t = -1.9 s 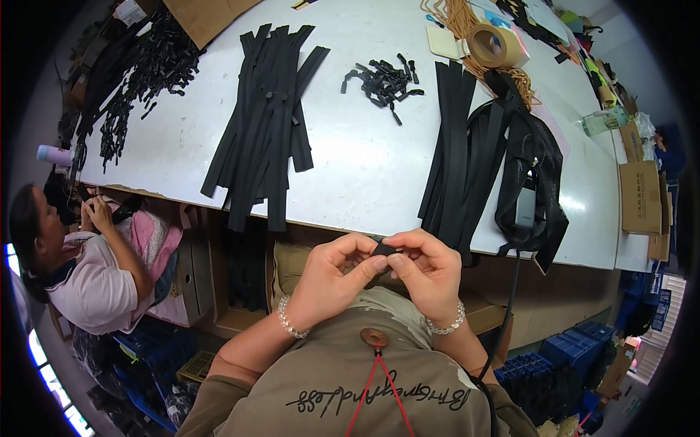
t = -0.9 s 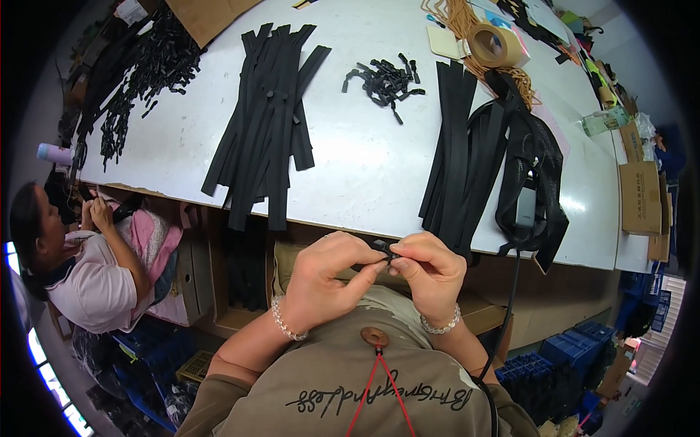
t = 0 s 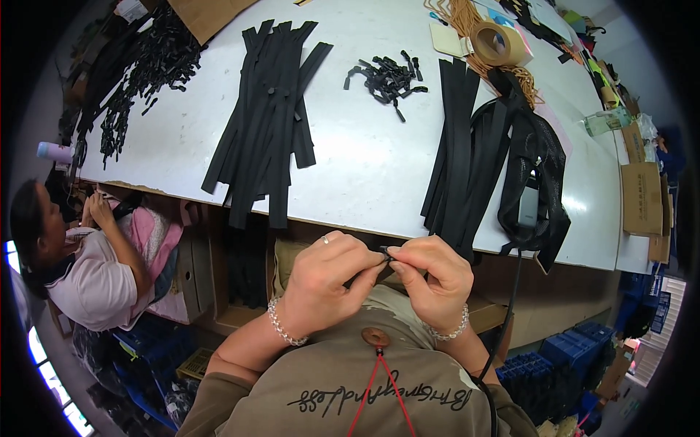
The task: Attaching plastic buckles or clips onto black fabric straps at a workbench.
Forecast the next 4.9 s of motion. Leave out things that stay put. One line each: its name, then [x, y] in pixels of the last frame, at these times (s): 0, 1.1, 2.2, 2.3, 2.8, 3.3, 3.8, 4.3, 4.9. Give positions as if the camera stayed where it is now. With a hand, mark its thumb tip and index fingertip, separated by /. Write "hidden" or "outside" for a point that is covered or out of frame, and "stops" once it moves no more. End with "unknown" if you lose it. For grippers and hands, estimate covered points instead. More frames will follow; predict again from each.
left hand: [374, 265]/[377, 260] [371, 263]/[368, 259] [375, 264]/[372, 258] [378, 263]/[374, 257] [372, 258]/[371, 255] [373, 261]/[370, 261] [375, 258]/[373, 251] [377, 256]/[376, 253] [378, 252]/[371, 246]
right hand: [399, 264]/[398, 251] [394, 254]/[392, 243] [392, 259]/[388, 249] [393, 257]/[389, 248] [395, 249]/[389, 241] [395, 250]/[390, 246] [404, 257]/[394, 243] [396, 261]/[388, 246] [398, 247]/[388, 240]

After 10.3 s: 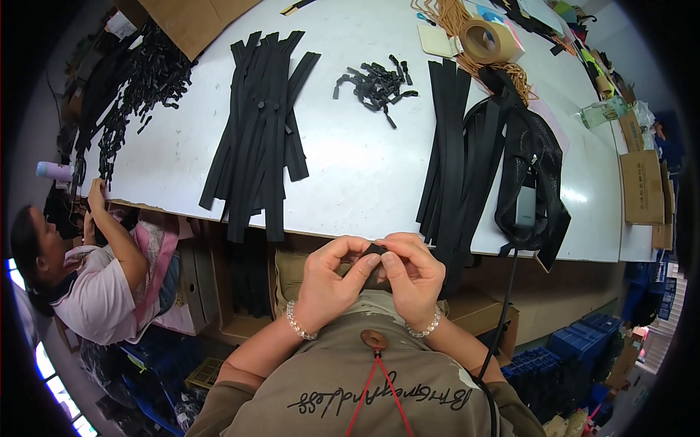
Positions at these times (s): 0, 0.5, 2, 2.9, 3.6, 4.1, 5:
black zipper strap: [374, 252] [372, 251] [373, 256] [370, 257] [370, 261] [370, 253] [373, 269]
left hand: [375, 259]/[373, 255] [372, 257]/[367, 250] [368, 257]/[364, 251] [372, 265]/[368, 259] [372, 263]/[363, 262] [372, 261]/[367, 256] [363, 249]/[371, 234]
right hand: [387, 256]/[382, 244] [387, 253]/[378, 242] [384, 260]/[380, 247] [383, 261]/[383, 248] [383, 264]/[383, 249] [385, 258]/[380, 241] [386, 256]/[388, 265]

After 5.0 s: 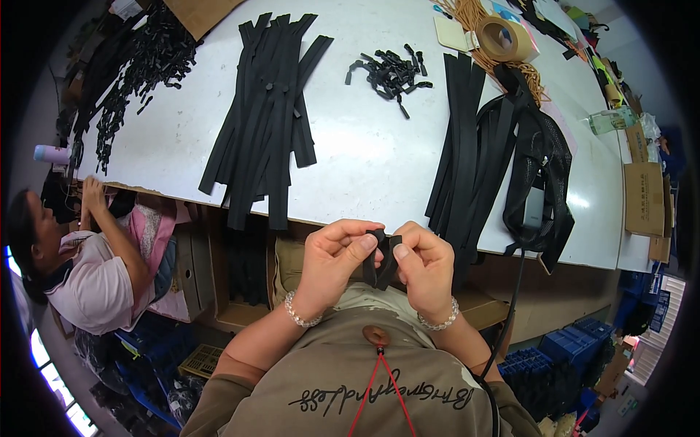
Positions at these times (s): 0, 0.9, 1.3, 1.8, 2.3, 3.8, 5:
black zipper strap: [381, 262] [374, 274] [373, 274] [367, 276] [371, 277] [383, 257] [377, 258]
left hand: [372, 242]/[381, 226] [373, 251]/[377, 249] [372, 256]/[373, 254] [368, 254]/[371, 249] [373, 260]/[372, 258] [376, 255]/[384, 238] [384, 266]/[384, 256]
right hand: [395, 250]/[397, 260] [390, 269]/[405, 272] [389, 272]/[404, 274] [382, 266]/[387, 271] [381, 274]/[392, 279] [395, 256]/[396, 261] [397, 258]/[394, 247]

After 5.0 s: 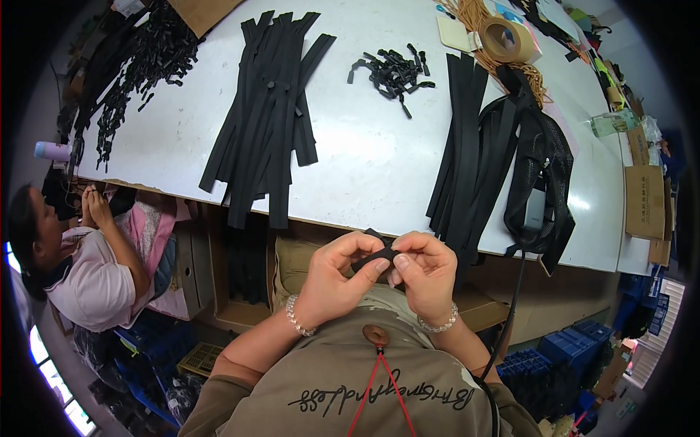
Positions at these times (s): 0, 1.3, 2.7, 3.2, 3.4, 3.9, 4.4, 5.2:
black zipper strap: [377, 258] [373, 259] [375, 280] [373, 286] [373, 284] [372, 283] [371, 269] [372, 267]
left hand: [385, 266]/[385, 256] [382, 262]/[374, 264] [372, 280]/[379, 261] [374, 282]/[382, 265] [375, 278]/[379, 261] [374, 279]/[381, 265] [368, 252]/[370, 249] [368, 248]/[368, 246]
right hand: [398, 259]/[395, 248] [390, 259]/[394, 247] [386, 275]/[385, 278] [384, 282]/[388, 284] [382, 279]/[388, 282] [384, 280]/[387, 281] [387, 253]/[385, 254] [384, 248]/[383, 249]

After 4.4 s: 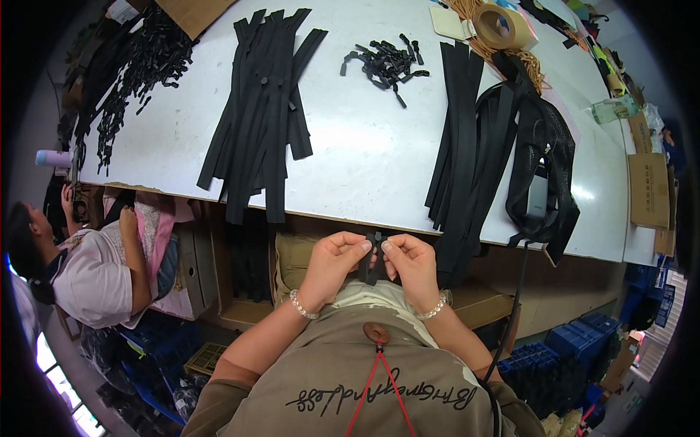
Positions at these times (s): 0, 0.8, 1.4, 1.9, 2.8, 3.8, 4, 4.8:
left hand: [367, 245]/[369, 242] [368, 241]/[368, 239] [366, 237]/[368, 237] [367, 235]/[370, 235] [370, 237]/[372, 234] [369, 246]/[372, 242] [371, 252]/[371, 244] [381, 245]/[386, 237]
right hand: [387, 245]/[385, 247] [384, 241]/[383, 242] [385, 242]/[383, 242] [385, 237]/[384, 238] [387, 238]/[386, 234] [388, 250]/[386, 245] [392, 257]/[393, 249] [402, 242]/[395, 238]

